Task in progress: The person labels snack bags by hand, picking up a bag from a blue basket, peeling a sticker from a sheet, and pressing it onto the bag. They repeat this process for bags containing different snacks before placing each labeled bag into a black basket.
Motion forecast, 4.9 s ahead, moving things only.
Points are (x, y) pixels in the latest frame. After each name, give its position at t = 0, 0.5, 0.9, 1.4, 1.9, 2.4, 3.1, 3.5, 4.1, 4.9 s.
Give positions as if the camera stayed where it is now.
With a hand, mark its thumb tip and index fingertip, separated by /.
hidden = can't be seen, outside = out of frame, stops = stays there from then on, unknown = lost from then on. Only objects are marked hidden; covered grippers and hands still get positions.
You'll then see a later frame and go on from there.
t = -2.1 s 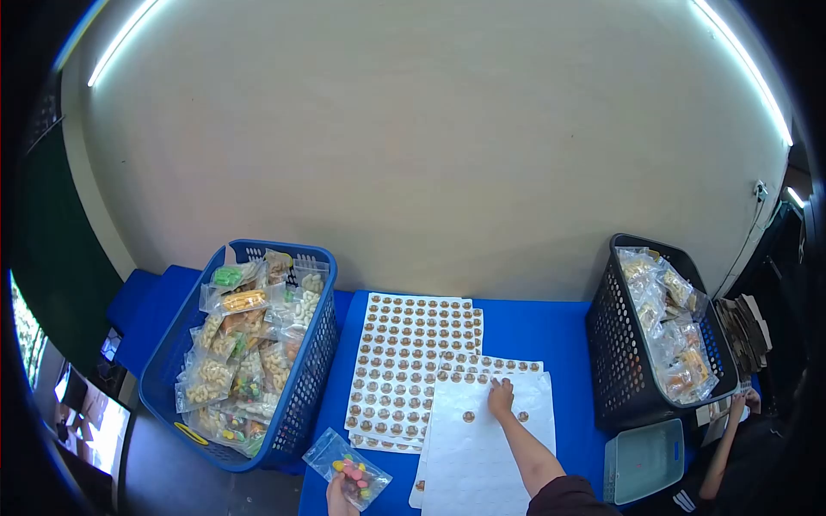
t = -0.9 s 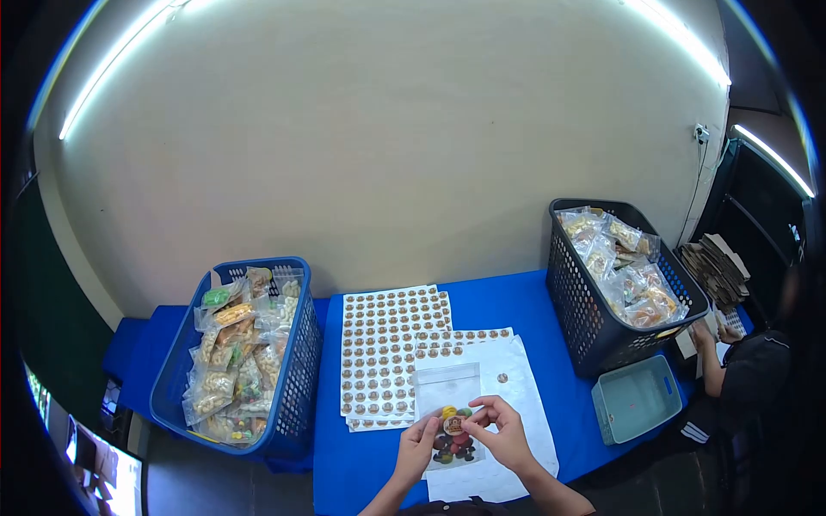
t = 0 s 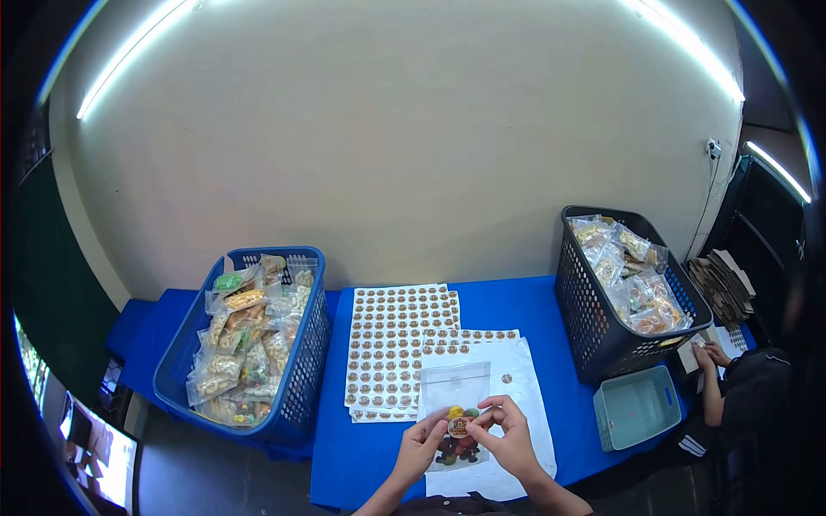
clear bag of colorful candies: (457, 419) (456, 418) (454, 419) (443, 417) (445, 413) (454, 408) (470, 403) (455, 405) (457, 402) (447, 399)
round brown label sticker: (458, 427) (459, 426) (456, 426) (446, 426) (449, 422) (459, 417) (473, 411) (468, 409) (460, 406) hidden
left hand: (445, 422)/(451, 409) (454, 429)/(454, 410) (449, 429)/(450, 411) (437, 425)/(439, 412) (445, 415)/(446, 406) (451, 418)/(445, 403) (467, 423)/(462, 409) (454, 420)/(449, 412) (454, 418)/(449, 406) (440, 406)/(442, 401)
right hand: (471, 428)/(481, 410) (469, 429)/(481, 412) (465, 429)/(477, 425) (460, 426)/(475, 403) (452, 426)/(462, 412) (463, 420)/(464, 408) (483, 401)/(481, 400) (463, 403)/(462, 404) (466, 402)/(465, 395) (454, 412)/(454, 399)

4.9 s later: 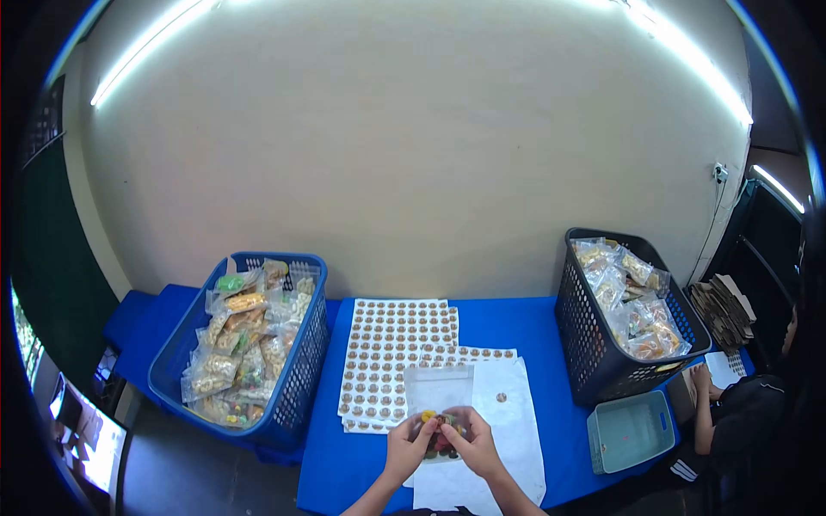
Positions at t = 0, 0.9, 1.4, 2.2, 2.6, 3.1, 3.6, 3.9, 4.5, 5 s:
clear bag of colorful candies: (439, 415) (446, 428) (445, 425) (443, 417) (436, 426) (432, 449) (438, 449) (437, 442) (423, 453) (435, 443)
left hand: (432, 422)/(434, 417) (446, 446)/(442, 432) (442, 434)/(439, 429) (431, 424)/(434, 420) (411, 408)/(414, 398) (433, 426)/(434, 426) (436, 418)/(431, 430) (427, 407)/(425, 418) (414, 419)/(414, 424) (432, 444)/(432, 439)
right hand: (445, 429)/(446, 415) (446, 433)/(453, 433) (449, 425)/(450, 430) (442, 433)/(447, 425) (439, 440)/(444, 430) (442, 432)/(449, 430) (449, 445)/(458, 444) (448, 449)/(457, 448) (436, 460)/(439, 467) (441, 450)/(448, 440)

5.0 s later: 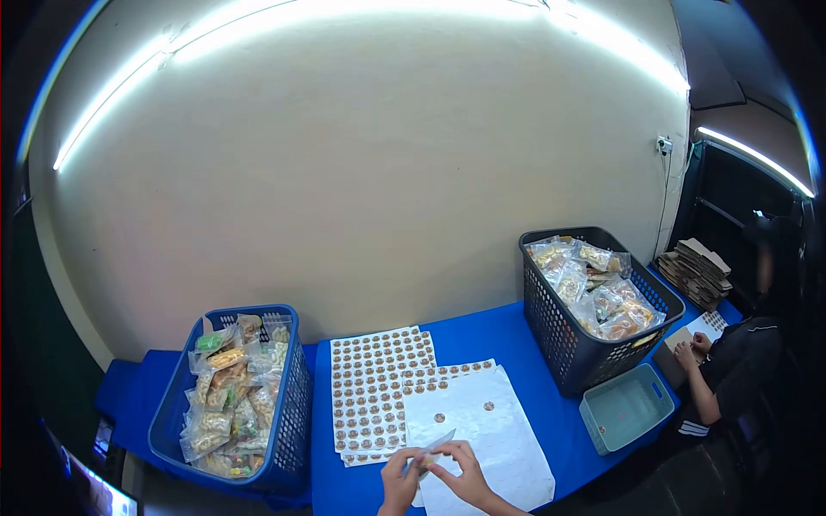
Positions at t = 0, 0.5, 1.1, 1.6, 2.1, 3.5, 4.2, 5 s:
clear bag of colorful candies: (427, 457) (388, 466) (356, 446) (491, 446) (579, 362) hidden hidden hidden
clear bag of pale yellow snack sticks: (214, 422) (214, 422) (214, 422) (214, 422) (214, 422) (214, 422) (214, 421) (218, 388)
left hand: (425, 458)/(424, 454) (378, 442)/(382, 447) (314, 434)/(327, 436) (457, 415)/(479, 409) (566, 401)/(557, 393) (248, 420)/(241, 417) (243, 434)/(231, 431) (201, 393)/(196, 389)
right hand: (435, 462)/(438, 452) (397, 467)/(407, 463) (435, 484)/(440, 487) (512, 449)/(494, 454) (598, 387)/(588, 396) (535, 442)/(527, 437) (503, 459)/(498, 456) (535, 455)/(531, 453)

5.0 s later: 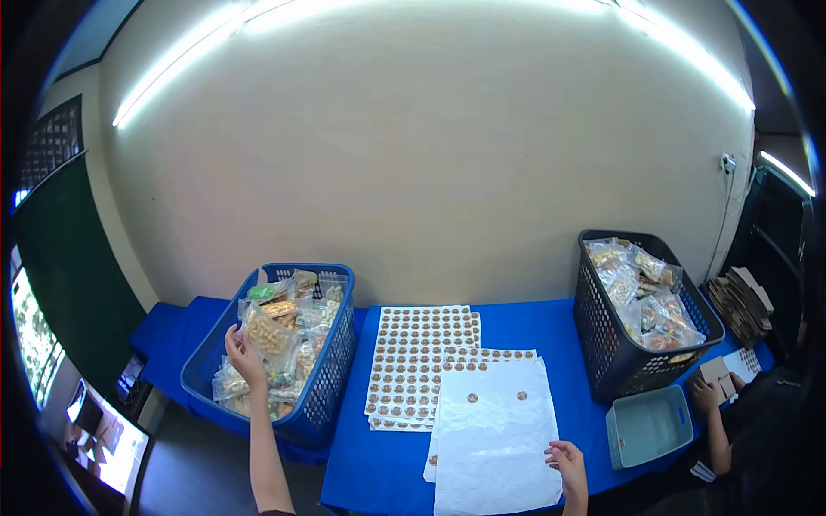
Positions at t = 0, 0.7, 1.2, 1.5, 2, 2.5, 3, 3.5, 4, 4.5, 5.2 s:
clear bag of pale yellow snack sticks: (265, 332) (516, 390) (400, 411) (379, 413) (381, 423) (382, 427) (374, 429) (362, 444) (422, 411) (472, 415) (467, 416)
round brown label sticker: hidden hidden hidden (481, 359) (481, 363) (482, 365) (480, 364) (476, 382) (486, 381) (478, 410) (469, 420)
left hand: (247, 334)/(243, 329) (468, 444)/(470, 420) (398, 416)/(403, 411) (370, 417)/(378, 410) (376, 428)/(381, 424) (375, 432)/(382, 427) (367, 434)/(374, 429) (357, 448)/(363, 440) (415, 414)/(421, 412) (459, 421)/(466, 421) (456, 420)/(465, 416)
right hand: (554, 449)/(551, 447) (520, 420)/(527, 399) (488, 422)/(486, 415) (486, 401)/(485, 399) (481, 375)/(486, 364) (481, 377)/(487, 364) (482, 376)/(483, 368) (479, 386)/(477, 384) (496, 385)/(494, 385) (488, 417)/(486, 410) (480, 425)/(495, 403)

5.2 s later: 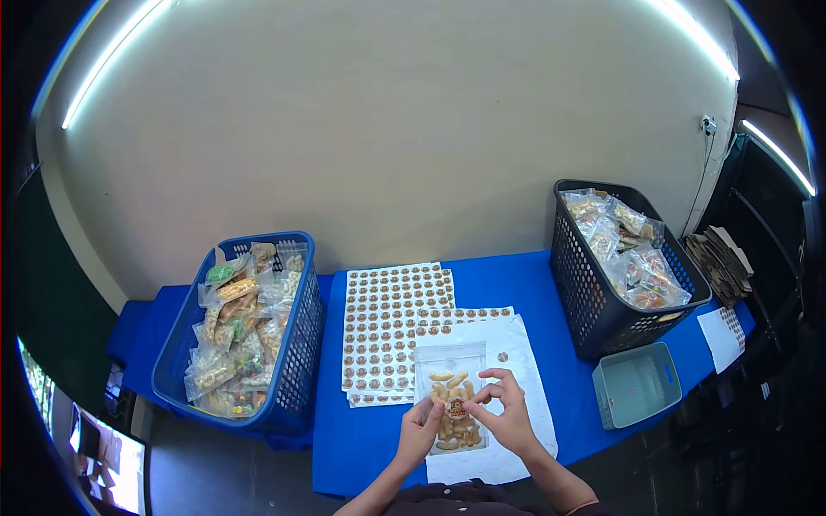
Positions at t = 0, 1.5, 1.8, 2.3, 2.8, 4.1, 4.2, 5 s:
round brown label sticker: (456, 408) (451, 403) (453, 405) (455, 404) (454, 403) (452, 406) (451, 406) (436, 416)
left hand: (440, 402)/(449, 395) (445, 409)/(443, 394) (446, 406)/(447, 396) (445, 402)/(448, 394) (446, 405)/(447, 394) (443, 405)/(447, 401) (442, 402)/(446, 398) (416, 384)/(423, 384)
right hand: (467, 407)/(482, 380) (459, 405)/(464, 381) (460, 404)/(461, 388) (460, 400)/(460, 391) (454, 415)/(458, 392) (457, 400)/(459, 398) (458, 402)/(458, 397) (461, 402)/(475, 376)

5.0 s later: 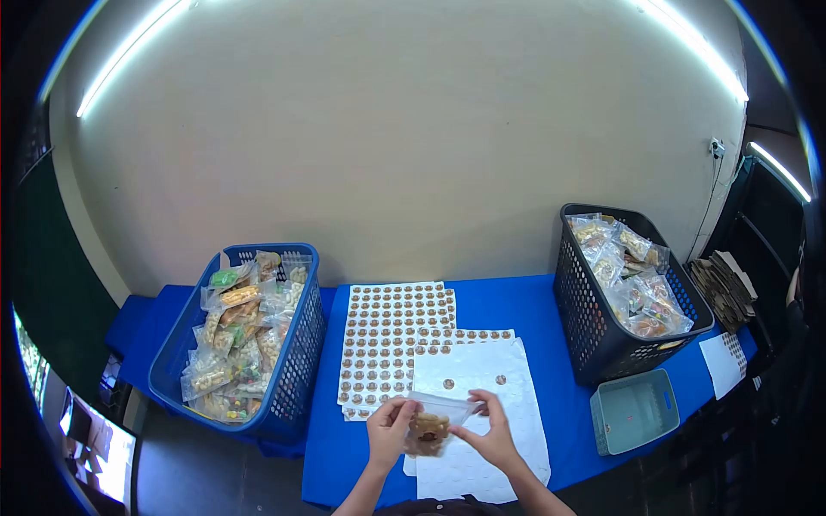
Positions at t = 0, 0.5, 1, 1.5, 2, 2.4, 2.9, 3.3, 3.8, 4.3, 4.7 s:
clear bag of pale yellow snack sticks: (434, 424) (403, 432) (413, 402) (414, 427) (316, 398) (377, 425) (423, 402) (658, 277) hidden hidden hidden
round brown label sticker: (427, 437) hidden hidden hidden hidden (384, 426) (422, 408) hidden hidden hidden hidden
left hand: (410, 404)/(417, 405) (392, 400)/(391, 402) (409, 412)/(399, 399) (412, 412)/(408, 418) (272, 379)/(285, 374) (359, 386)/(378, 381) (413, 410)/(420, 404) (375, 411)/(384, 404) (234, 344)/(235, 336) (226, 389)/(212, 371) (243, 367)/(229, 366)
right hand: (453, 425)/(470, 400) (422, 436)/(429, 435) (439, 420)/(443, 424) (419, 429)/(429, 423) (417, 445)/(418, 441) (420, 451)/(414, 462) (451, 434)/(445, 440) (601, 333)/(594, 325) (541, 382)/(543, 399) (538, 401)/(534, 405) (523, 404)/(519, 407)

